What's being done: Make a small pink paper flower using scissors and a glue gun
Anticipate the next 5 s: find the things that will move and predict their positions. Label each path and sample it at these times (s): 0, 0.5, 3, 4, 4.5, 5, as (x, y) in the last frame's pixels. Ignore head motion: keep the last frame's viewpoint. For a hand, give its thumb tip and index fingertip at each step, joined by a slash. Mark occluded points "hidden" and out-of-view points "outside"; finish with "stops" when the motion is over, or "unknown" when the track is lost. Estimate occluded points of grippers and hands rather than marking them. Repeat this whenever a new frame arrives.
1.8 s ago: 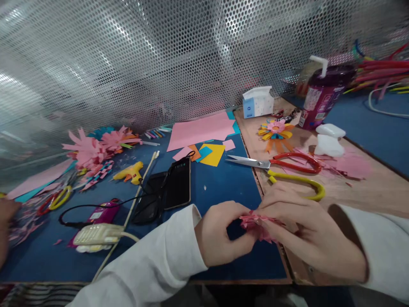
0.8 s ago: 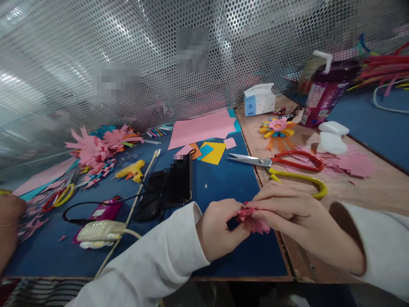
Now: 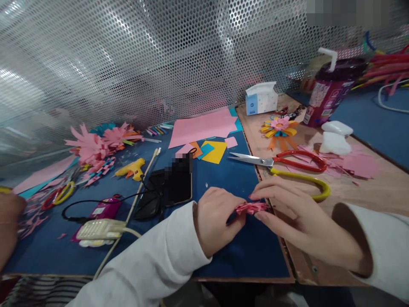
yellow, orange and pink paper flower: (279, 129) (279, 129) (274, 126) (267, 117) (267, 121) (267, 121)
left hand: (246, 210)/(248, 209) (241, 205)/(247, 200) (246, 216)/(252, 216) (247, 217)/(253, 217) (248, 214)/(251, 216) (243, 205)/(247, 204)
right hand: (258, 214)/(252, 203) (267, 196)/(255, 196) (271, 119)/(272, 105) (268, 108)/(271, 81) unknown

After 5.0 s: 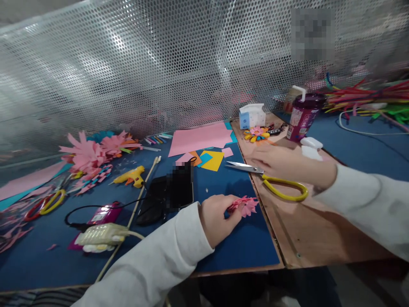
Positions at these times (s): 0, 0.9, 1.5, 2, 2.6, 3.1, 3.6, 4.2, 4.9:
small pink paper flower: (245, 206) (245, 211) (247, 211) (248, 213) (247, 212) (248, 213) (246, 216) stops
left hand: (240, 205)/(243, 205) (244, 210)/(244, 216) (247, 207)/(240, 221) (247, 209)/(239, 224) (247, 209)/(242, 223) (247, 208)/(239, 223) (249, 209)/(247, 216) stops
right hand: (256, 166)/(247, 167) (254, 203)/(253, 209) (252, 197)/(252, 202) (251, 187)/(250, 191) (252, 198)/(251, 201) (254, 200)/(253, 204) (251, 202)/(254, 207) stops

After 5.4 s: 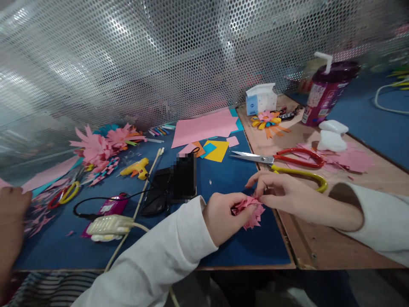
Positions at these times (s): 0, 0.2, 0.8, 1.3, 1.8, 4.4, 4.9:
small pink paper flower: (251, 211) (251, 213) (251, 212) (246, 206) (250, 207) (148, 173) (156, 159)
left hand: (254, 205)/(250, 215) (254, 205)/(249, 217) (255, 206)/(249, 217) (253, 197)/(249, 206) (253, 199)/(251, 205) (143, 171)/(148, 173) unknown
right hand: (257, 199)/(261, 203) (259, 200)/(264, 204) (259, 195)/(263, 199) (275, 146)/(271, 162) (254, 194)/(259, 201) unknown

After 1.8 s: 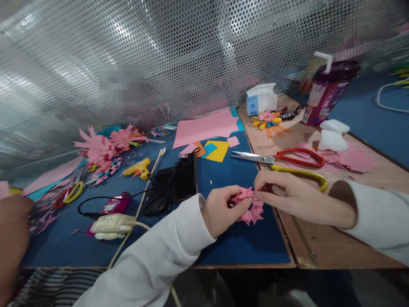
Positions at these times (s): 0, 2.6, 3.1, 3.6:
small pink paper flower: (250, 206) (149, 173) (157, 159) (165, 146)
scissors with red and yellow handles: (273, 159) hidden (271, 159) (270, 138)
left hand: (253, 199)/(251, 204) (145, 171)/(150, 173) unknown

